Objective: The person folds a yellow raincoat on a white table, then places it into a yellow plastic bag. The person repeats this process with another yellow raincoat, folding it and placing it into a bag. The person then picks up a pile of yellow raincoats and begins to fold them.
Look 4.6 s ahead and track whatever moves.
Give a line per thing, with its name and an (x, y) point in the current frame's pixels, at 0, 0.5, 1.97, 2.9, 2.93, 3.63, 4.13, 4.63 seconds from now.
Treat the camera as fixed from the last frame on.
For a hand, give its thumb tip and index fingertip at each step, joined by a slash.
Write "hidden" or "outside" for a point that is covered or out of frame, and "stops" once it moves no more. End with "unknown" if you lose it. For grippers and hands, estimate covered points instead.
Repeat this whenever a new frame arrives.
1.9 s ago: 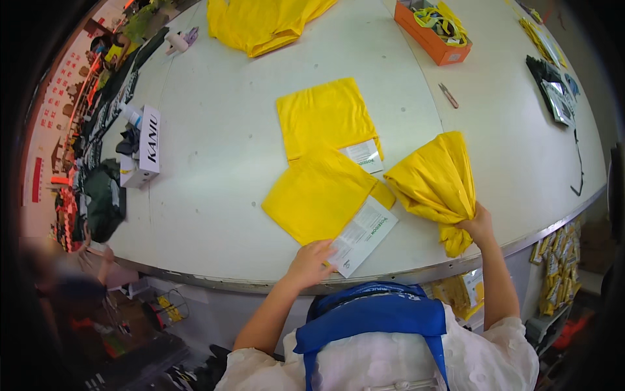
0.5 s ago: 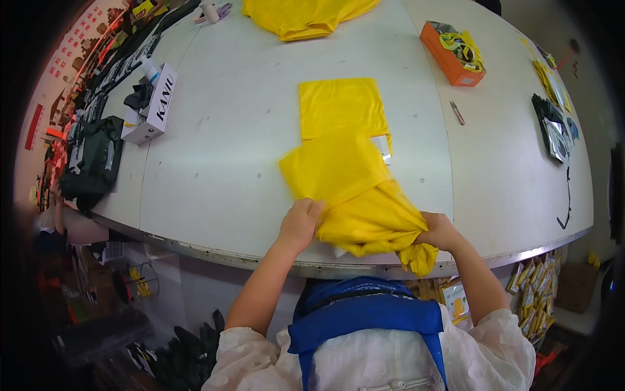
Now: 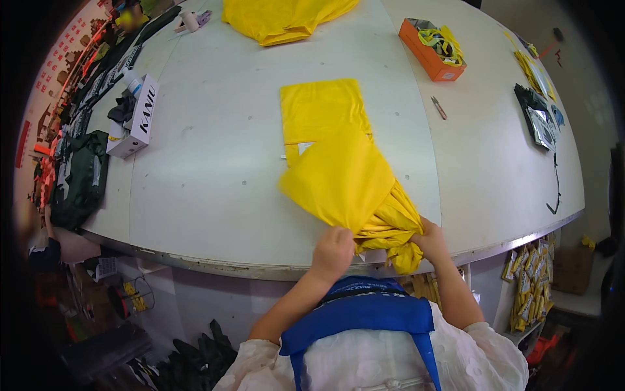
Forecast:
folded yellow raincoat: (393, 225) (386, 220) (405, 224) (363, 239) (363, 239) (355, 245) (360, 253) (367, 252)
yellow zippered bag with printed insert: (342, 181) (361, 155) (392, 155) (348, 185) (347, 185) (350, 191) (354, 192) (361, 196)
left hand: (351, 239)/(349, 238) (351, 224)/(332, 193) (362, 234)/(364, 221) (349, 234)/(350, 218) (348, 234)/(348, 217) (344, 243)/(343, 217) (356, 243)/(350, 218) (346, 251)/(347, 225)
right hand: (408, 235)/(410, 217) (399, 231)/(393, 218) (420, 205)/(402, 194) (372, 218)/(376, 195) (375, 216)/(378, 196) (369, 220)/(371, 203) (345, 220)/(343, 198) (354, 200)/(356, 177)

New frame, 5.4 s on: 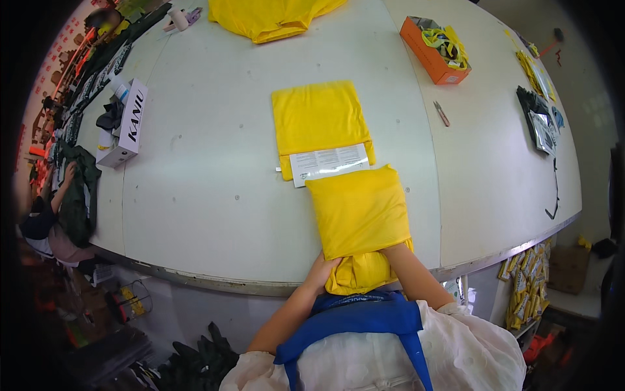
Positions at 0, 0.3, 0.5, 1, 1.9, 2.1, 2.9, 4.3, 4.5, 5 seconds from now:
folded yellow raincoat: (361, 271) (356, 270) (349, 278) (363, 270) (353, 248) (373, 251) (379, 252) (393, 276) stops
yellow zippered bag with printed insert: (359, 215) (357, 214) (357, 217) (360, 219) (392, 261) (400, 269) (409, 273) (410, 276) stops
left hand: (341, 257)/(341, 242) (337, 254)/(342, 246) (339, 253)/(340, 242) (335, 280)/(330, 251) (347, 259)/(335, 235) (368, 279)/(361, 249) (367, 248)/(364, 230) (377, 263)/(374, 247) (378, 263)/(374, 247) (378, 258)/(377, 249)

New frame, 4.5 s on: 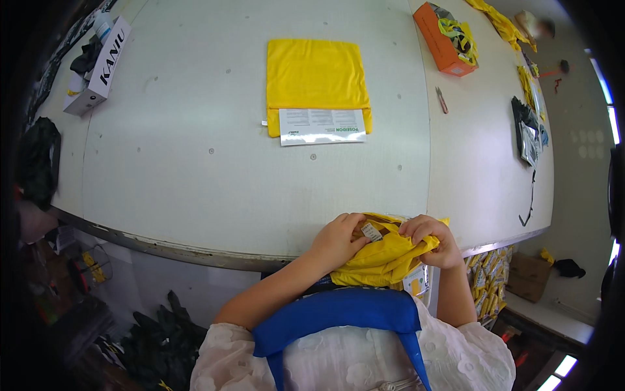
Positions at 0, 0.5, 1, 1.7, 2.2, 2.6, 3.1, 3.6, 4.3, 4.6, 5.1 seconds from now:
folded yellow raincoat: (383, 256) (386, 252) (390, 244) (383, 236) (374, 231) (367, 223) (358, 219) (363, 219) (362, 222) (360, 222) (350, 235)
yellow zippered bag with printed insert: (402, 256) (405, 260) (409, 263) (405, 259) (403, 257) (396, 248) (397, 240) (401, 238) (401, 243) (397, 243) (390, 240)
left hand: (366, 239)/(362, 221) (368, 234)/(368, 224) (369, 233)/(376, 223) (374, 232)/(372, 214) (367, 220)/(364, 214) (360, 199)/(356, 198) (354, 183)/(349, 194) (354, 182)/(362, 187) (363, 206)/(358, 193) (345, 204)/(346, 200) (341, 188)/(338, 189)
right hand: (419, 259)/(417, 245) (417, 256)/(416, 229) (413, 248)/(410, 206) (396, 246)/(399, 207) (382, 241)/(388, 202) (375, 211)/(383, 192) (371, 206)/(372, 179) (371, 178)/(371, 164) (380, 195)/(372, 175) (389, 192)/(373, 177) (359, 203)/(362, 197)

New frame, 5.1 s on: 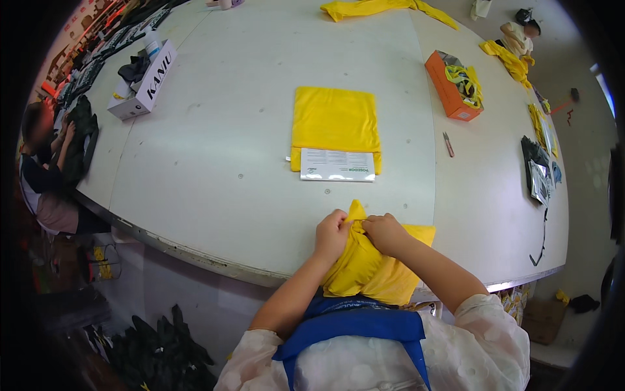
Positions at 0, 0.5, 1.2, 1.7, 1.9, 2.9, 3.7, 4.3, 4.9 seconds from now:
folded yellow raincoat: (353, 262) (355, 262) (347, 259) (341, 257) (338, 255) (350, 229) (343, 223) (330, 240) hidden
yellow zippered bag with printed insert: (391, 269) (384, 260) (382, 252) (381, 246) (374, 245) (383, 233) (371, 229) (362, 247) (364, 249)
left hand: (349, 219)/(346, 220) (352, 228)/(348, 227) (335, 247)/(330, 247) (321, 246)/(316, 242) (318, 245)/(313, 243) (338, 257)/(333, 253) (331, 258)/(327, 258) (320, 258)/(307, 238) (336, 250)/(332, 238)
right hand: (364, 235)/(367, 230) (358, 220)/(360, 206) (356, 264)/(363, 230) (335, 263)/(338, 237) (341, 294)/(339, 268) (362, 254)/(366, 237) (341, 261)/(335, 249) (333, 257)/(333, 245) (330, 232)/(333, 202)

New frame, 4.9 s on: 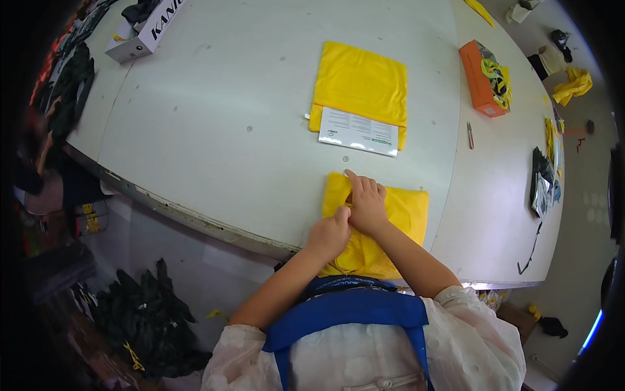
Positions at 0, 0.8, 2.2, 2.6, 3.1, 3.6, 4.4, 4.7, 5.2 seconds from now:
yellow zippered bag with printed insert: (377, 229) (383, 224) (389, 215) (388, 216) (387, 214) (388, 213) (372, 227) (377, 231) (377, 226)
left hand: (347, 226)/(345, 212) (364, 223)/(358, 219) (366, 233)/(360, 231) (366, 227)/(362, 224) (361, 226)/(355, 224) (348, 249)/(330, 215) (331, 216)/(319, 196) (359, 215)/(343, 192) (350, 205)/(338, 187)
right hand: (343, 205)/(352, 173) (348, 236)/(349, 214) (357, 249)/(374, 213) (371, 249)/(383, 232) (359, 264)/(358, 260) (358, 247)/(360, 244) (377, 198)/(385, 183) (380, 203)/(384, 190) (363, 229)/(369, 212)

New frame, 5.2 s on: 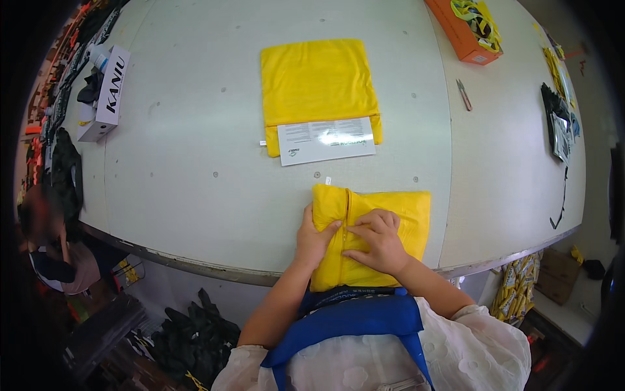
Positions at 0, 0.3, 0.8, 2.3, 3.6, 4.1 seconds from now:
yellow zippered bag with printed insert: (369, 238) (369, 237) (368, 239) (384, 246) (363, 231) (364, 229)
left hand: (337, 220)/(322, 202) (334, 218)/(320, 203) (341, 224)/(324, 201) (361, 234)/(348, 198) (316, 191)/(312, 181) (313, 190)/(312, 180)
right hand: (352, 246)/(353, 228) (349, 245)/(351, 239) (360, 239)/(369, 212) (426, 251)/(431, 234) (331, 201)/(333, 196) (332, 206)/(333, 197)

